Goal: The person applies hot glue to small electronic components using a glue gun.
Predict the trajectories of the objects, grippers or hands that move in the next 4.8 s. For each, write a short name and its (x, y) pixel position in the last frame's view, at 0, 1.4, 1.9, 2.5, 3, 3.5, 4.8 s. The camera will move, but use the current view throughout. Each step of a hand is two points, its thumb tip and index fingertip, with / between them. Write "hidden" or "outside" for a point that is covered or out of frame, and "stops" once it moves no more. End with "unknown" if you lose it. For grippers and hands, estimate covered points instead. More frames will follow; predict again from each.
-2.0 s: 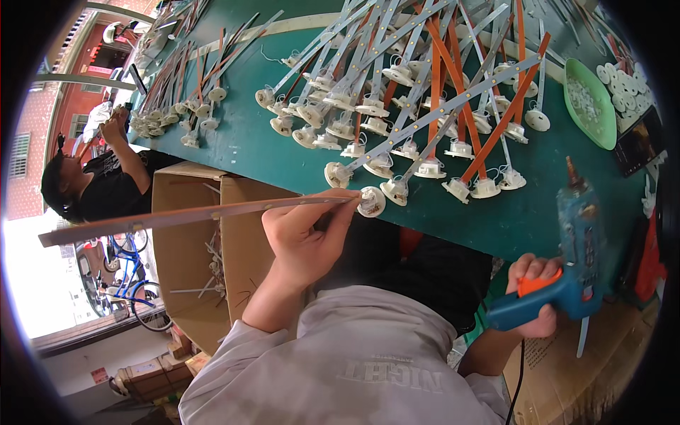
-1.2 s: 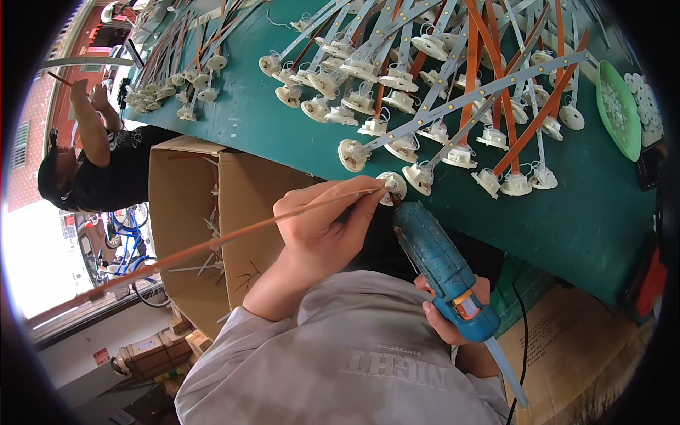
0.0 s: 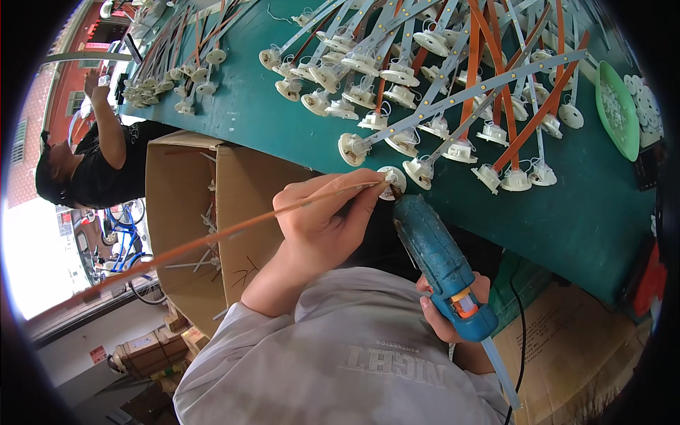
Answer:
blue hot glue gun: (443, 266) (447, 270) (448, 267) (450, 269) (446, 274) (437, 258) (620, 233)
orange-backed LED strip with white base: (221, 234) (217, 195) (225, 242) (227, 244) (224, 220) hidden outside
left hand: (377, 185)/(377, 177) (377, 192)/(391, 178) (384, 195)/(402, 179) (385, 194)/(402, 179) (389, 192)/(406, 180) (385, 196)/(403, 183) (315, 6)/outside
right hand: (424, 299)/(433, 299) (426, 305)/(437, 303) (427, 303)/(439, 303) (427, 304)/(437, 300) (434, 312)/(444, 304) (426, 310)/(442, 284) (608, 235)/(608, 210)

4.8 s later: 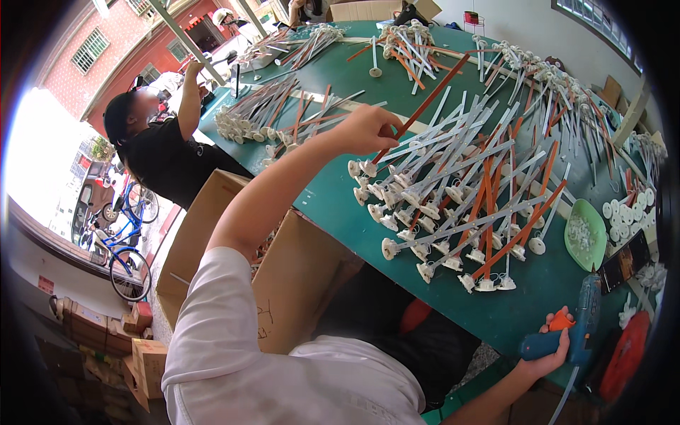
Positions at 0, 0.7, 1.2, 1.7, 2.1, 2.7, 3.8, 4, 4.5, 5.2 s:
blue hot glue gun: (579, 327) (581, 324) (579, 324) (578, 322) (579, 323) (487, 357) (419, 337) (416, 340) (420, 336) (412, 340)
orange-backed LED strip with white base: (420, 110) (411, 137) stops
orange-backed LED strip with white base: hidden hidden (305, 101) (289, 132) (364, 183) (300, 206) (350, 211) (353, 207) (361, 207) (308, 275)
left hand: (392, 144)/(400, 131) (299, 117)/(299, 114) (295, 126)/(290, 125) (339, 188)/(336, 180) (393, 255)/(392, 248) (390, 260)/(390, 258) (392, 261)/(395, 257) stops
right hand: (567, 331)/(569, 312) (567, 327)/(568, 310) (567, 325)/(567, 307) (565, 328)/(566, 310) (566, 330)/(568, 310) (445, 382)/(462, 356) (396, 356)/(406, 351) stops

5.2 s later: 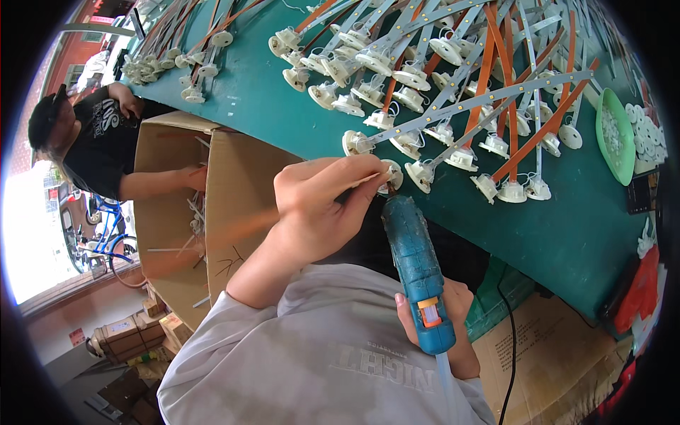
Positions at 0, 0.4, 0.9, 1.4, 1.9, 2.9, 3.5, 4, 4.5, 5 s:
blue hot glue gun: (418, 271) (428, 281) (430, 276) (433, 276) (437, 272) (424, 279) (491, 291) (560, 296) (606, 255) (601, 239)
orange-backed LED strip with white base: (246, 226) (209, 161) (217, 170) (217, 171) (217, 176) (217, 217) (218, 178) (218, 136) (215, 125) outside
left hand: (374, 172)/(376, 166) (370, 181)/(380, 155) (375, 186)/(392, 159) (376, 187)/(397, 163) (376, 188)/(398, 166) (379, 187)/(398, 173) (377, 178)/(399, 170) (339, 182)/(353, 153) (323, 175)/(336, 146) (294, 9)/outside
right hand: (404, 296)/(411, 286) (406, 310)/(418, 300) (409, 307)/(419, 301) (411, 305)/(420, 302) (412, 301)/(425, 301) (414, 310)/(423, 302) (445, 331)/(455, 319) (511, 332)/(527, 294) (595, 271)/(596, 249) (589, 251)/(588, 228)

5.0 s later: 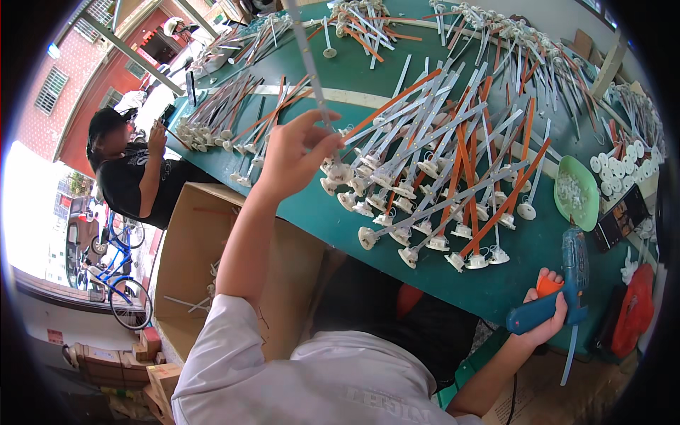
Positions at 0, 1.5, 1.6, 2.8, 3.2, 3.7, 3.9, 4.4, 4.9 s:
blue hot glue gun: (571, 282) (570, 280) (569, 280) (496, 320) (436, 327) (474, 328) (554, 315) (574, 292) (574, 290)
orange-backed LED strip with white base: hidden (279, 107) (280, 108) (332, 162) (295, 171) (295, 186) (287, 167) (435, 98) (539, 175)
left hand: (334, 139)/(335, 118) (262, 124)/(261, 121) (260, 122)/(259, 120) (371, 239)/(368, 239) (364, 246)/(365, 239) (351, 245)/(365, 221) (339, 213)/(349, 188) (435, 126)/(435, 132) (545, 182)/(533, 173)
right hand: (560, 294)/(557, 277) (559, 292)/(557, 275) (559, 292)/(557, 275) (468, 352)/(469, 328) (415, 357)/(415, 337) (443, 368)/(448, 341) (522, 342)/(527, 316) (563, 306)/(560, 287) (561, 303)/(558, 284)

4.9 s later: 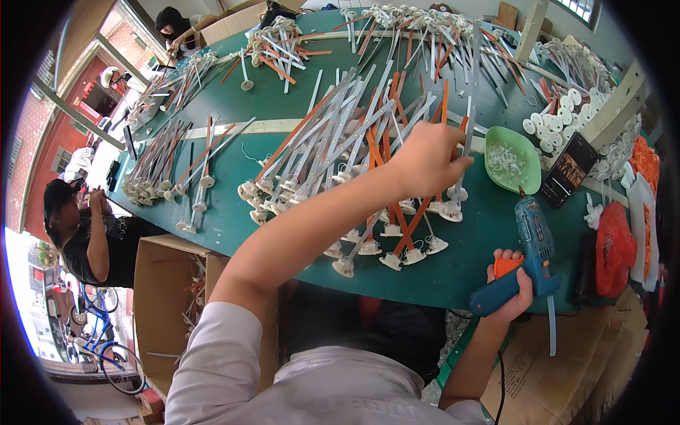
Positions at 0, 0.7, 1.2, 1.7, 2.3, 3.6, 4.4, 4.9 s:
blue hot glue gun: (533, 255) (527, 252) (528, 255) (530, 256) (532, 255) (419, 327) (405, 346) (398, 347)
orange-backed LED strip with white base: (465, 154) (475, 176) stops
orange-backed LED strip with white base: hidden hidden (203, 137) (150, 136) (268, 218) (278, 294) (290, 317) (300, 323)
left hand: (469, 160)/(455, 155) (207, 144)/(199, 130) (187, 161)/(187, 160) (181, 143)/(180, 134) (354, 260)/(354, 250) (360, 274)/(362, 271) (366, 277)/(367, 270) (367, 280)/(369, 273)
right hand: (522, 271)/(515, 253) (515, 271)/(509, 253) (513, 269)/(509, 251) (514, 270)/(510, 253) (522, 267)/(515, 250) (397, 359)/(399, 335) (392, 370)/(399, 360) (390, 371)/(396, 361)

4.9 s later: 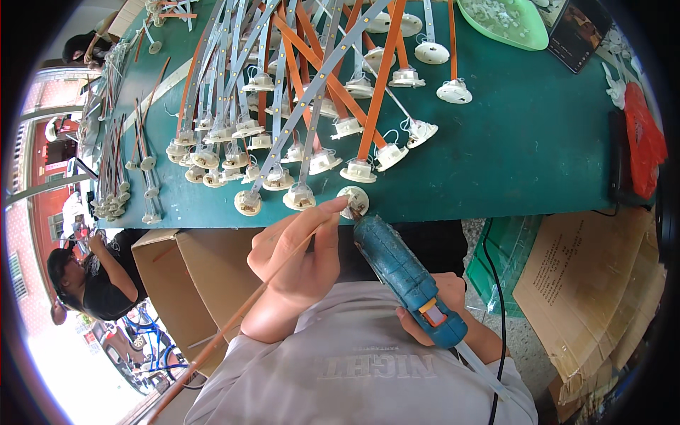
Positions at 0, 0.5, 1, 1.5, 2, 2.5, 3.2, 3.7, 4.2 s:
blue hot glue gun: (406, 278) (406, 277) (406, 278) (409, 275) (408, 272) (420, 252) (411, 270) (419, 259) (418, 266)
orange-backed LED strip with white base: (250, 303) (241, 292) (242, 295) (248, 304) (219, 304) (195, 150) (178, 170) (174, 195) (181, 197)
left hand: (328, 211)/(322, 202) (323, 210)/(317, 200) (324, 207)/(318, 198) (327, 209)/(322, 199) (332, 218)/(339, 205) (304, 190)/(317, 173) (313, 191)/(310, 181) (331, 195)/(327, 187) (336, 192)/(332, 186)
right hand: (402, 311)/(405, 299) (402, 310)/(407, 303) (403, 310)/(408, 302) (405, 308)/(410, 300) (405, 304)/(410, 293) (400, 295)/(398, 270) (402, 303)/(410, 277) (406, 291)/(413, 288) (407, 298)/(414, 295)

